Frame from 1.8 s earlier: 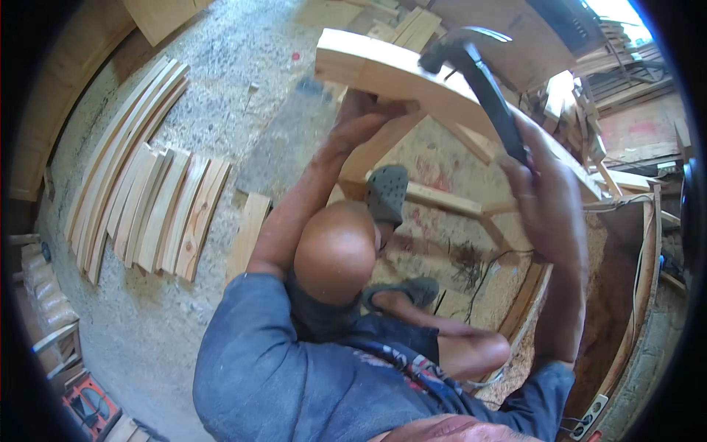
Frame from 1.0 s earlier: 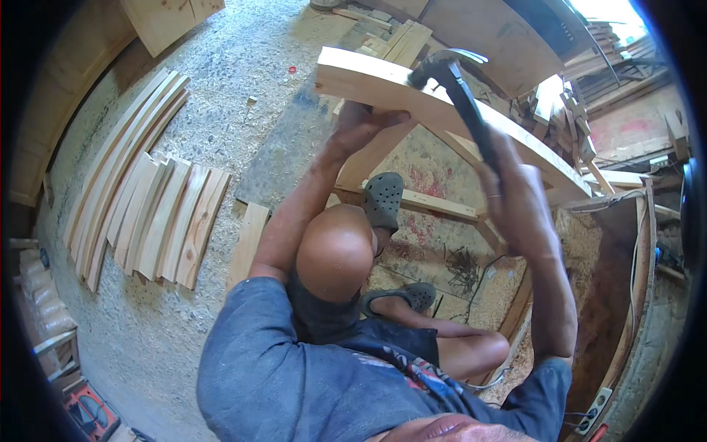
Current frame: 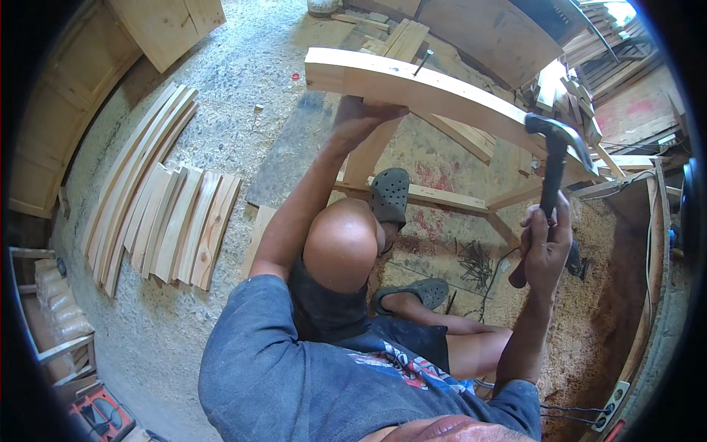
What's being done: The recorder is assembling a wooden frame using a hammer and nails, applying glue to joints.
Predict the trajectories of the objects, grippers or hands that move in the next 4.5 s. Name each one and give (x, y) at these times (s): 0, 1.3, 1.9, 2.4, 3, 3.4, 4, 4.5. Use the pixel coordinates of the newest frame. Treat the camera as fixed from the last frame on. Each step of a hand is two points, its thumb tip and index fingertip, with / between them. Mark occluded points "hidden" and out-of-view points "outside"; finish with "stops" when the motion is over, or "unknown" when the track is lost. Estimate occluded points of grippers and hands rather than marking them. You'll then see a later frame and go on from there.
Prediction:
claw hammer: (550, 188) (478, 101) (642, 118) (571, 215) (415, 280) stops
wooden frame: (453, 105) (461, 110) (460, 106) (482, 114) (470, 95) (470, 94) (463, 94) (476, 117)
left hand: (408, 113)/(396, 86) (407, 112)/(395, 85) (408, 109)/(396, 84) (396, 104)/(387, 86) (380, 105)/(372, 86) (367, 109)/(350, 94) (370, 113)/(350, 97) (423, 210)/(424, 205)
right hand: (538, 213)/(541, 189) (516, 124)/(516, 101) (596, 89)/(598, 74) (543, 227)/(548, 195) (407, 261)/(404, 263) (415, 272)/(420, 263) (457, 248)/(460, 248) (470, 239)/(470, 236)

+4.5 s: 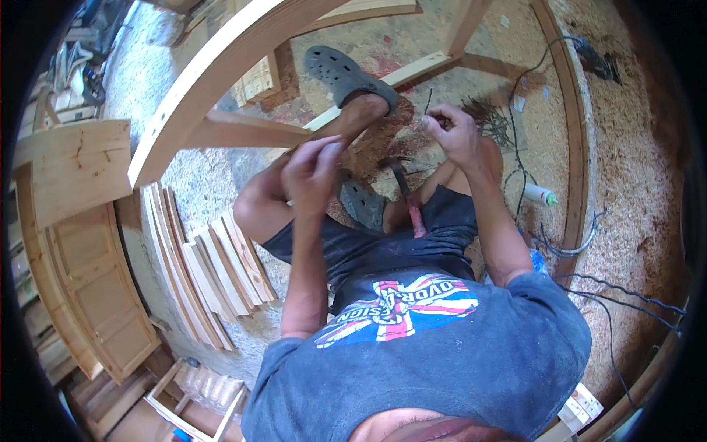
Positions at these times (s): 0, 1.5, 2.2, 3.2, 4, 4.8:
claw hammer: (408, 197) (408, 197) (408, 197) (415, 148) (138, 233) hidden
long steel punch nail: (429, 102) hidden hidden (166, 116) (170, 121) (168, 111)
left hand: (329, 148)/(330, 140) (411, 171)/(398, 154) (396, 156)/(391, 152) (165, 132)/(162, 129) (165, 132)/(160, 133) (162, 122)/(158, 124)
right hand: (428, 119)/(428, 115) (443, 138)/(443, 132) (404, 131)/(400, 122) (420, 155)/(422, 152) (291, 109)/(231, 38) unknown

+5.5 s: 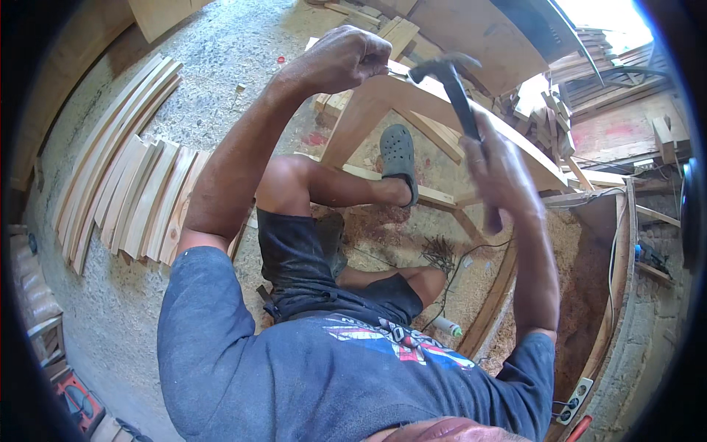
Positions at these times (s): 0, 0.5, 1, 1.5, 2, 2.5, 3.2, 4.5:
claw hammer: (466, 122) (575, 152) (590, 155) (608, 160) (523, 257) (495, 333) (529, 287) (649, 255)
long steel punch nail: (395, 74) (378, 70) (379, 71) (379, 72) (450, 76) (488, 114) (523, 157) (519, 152)
left hand: (384, 68)/(374, 64) (365, 65)/(357, 61) (364, 67)/(356, 63) (365, 68)/(358, 64) (436, 71)/(432, 67) outside (517, 154)/(516, 150) (511, 144)/(510, 144)
right hand: (500, 123)/(508, 91) (569, 169)/(570, 140) unknown

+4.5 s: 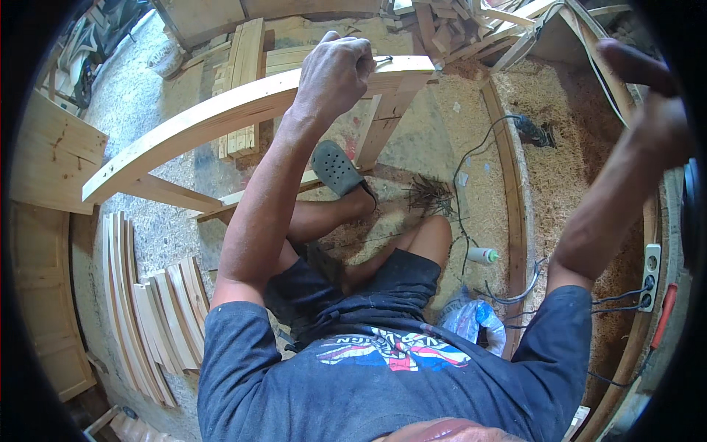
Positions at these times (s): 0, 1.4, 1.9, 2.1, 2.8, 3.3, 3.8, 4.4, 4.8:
claw hammer: (652, 72) (639, 87) (621, 78) (494, 123) (381, 263) (376, 270) stops
wooden frame: (249, 105) (249, 105) (249, 105) (249, 105) (236, 101) (247, 152) (245, 175) (270, 88) (272, 93)
long steel punch nail: (382, 60) (403, 59) (402, 61) (401, 61) hidden hidden hidden (159, 115) (367, 45)
left hand: (365, 61)/(365, 62) (386, 59)/(385, 58) (389, 59)/(386, 59) (388, 63)/(385, 61) (323, 99)/(282, 77) unknown
right hand: (566, 11)/(561, 33) (620, 56)/(610, 47) (602, 35)/(596, 30) (490, 136)/(484, 110) (372, 245)/(379, 232) (414, 132)/(423, 112) outside (307, 82)/(316, 61) (365, 271)/(377, 261)

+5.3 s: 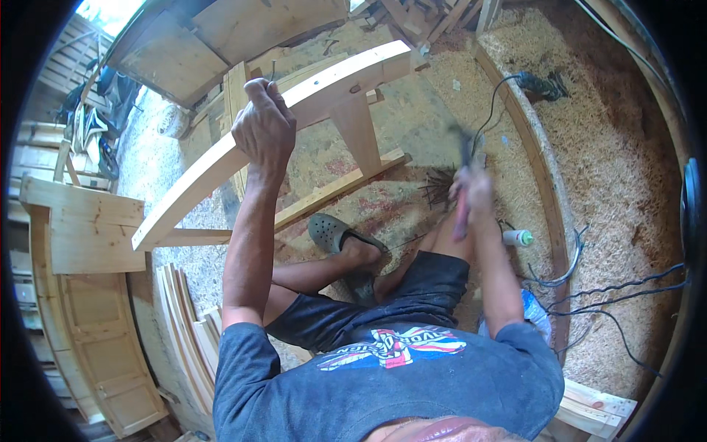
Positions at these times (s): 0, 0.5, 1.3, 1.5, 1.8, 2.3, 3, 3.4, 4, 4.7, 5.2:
claw hammer: (464, 177) (482, 87) (479, 94) (457, 55) (511, 9) hidden (366, 103) (502, 45) hidden (484, 227) (509, 242)
wooden frame: (271, 127) (271, 127) (271, 127) (271, 127) (271, 127) (271, 127) (271, 127) (271, 127) (271, 127) (255, 134) (250, 109)
long steel punch nail: (273, 75) (267, 75) (311, 89) (312, 89) (314, 88) (316, 89) (315, 92) (331, 82) (334, 83) hidden hidden
left hand: (272, 84)/(266, 89) (270, 88)/(263, 91) (299, 95)/(294, 96) (300, 95)/(295, 95) (302, 93)/(299, 95) (303, 94)/(302, 96) (302, 99)/(302, 99) (312, 86)/(313, 84) (320, 82)/(319, 85) (232, 140)/(219, 132) (285, 125)/(246, 125)
right hand: (463, 172)/(461, 174) (470, 89)/(469, 68) (481, 97)/(480, 55) (473, 69)/(468, 20) outside unknown

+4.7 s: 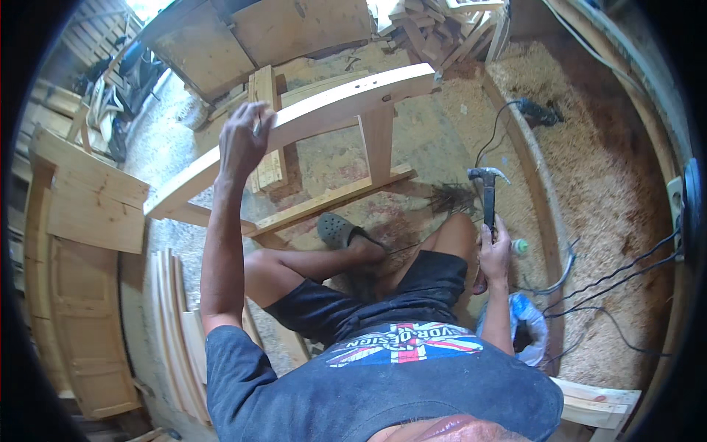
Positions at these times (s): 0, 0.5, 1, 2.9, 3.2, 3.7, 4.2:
claw hammer: (488, 215) (503, 224) (498, 232) (124, 89) (213, 191) (226, 122) hidden
wooden frame: (282, 127) (294, 106) (313, 114) (228, 182) stops
left hand: (277, 115)/(265, 107) (325, 111)/(289, 107) (348, 78)/(347, 71) (192, 207)/(194, 207) stops
right hand: (486, 221)/(489, 211) (499, 234)/(504, 220) (494, 245)/(499, 230) (86, 100)/(81, 65) (227, 185)/(208, 168) (236, 136)/(229, 105) unknown

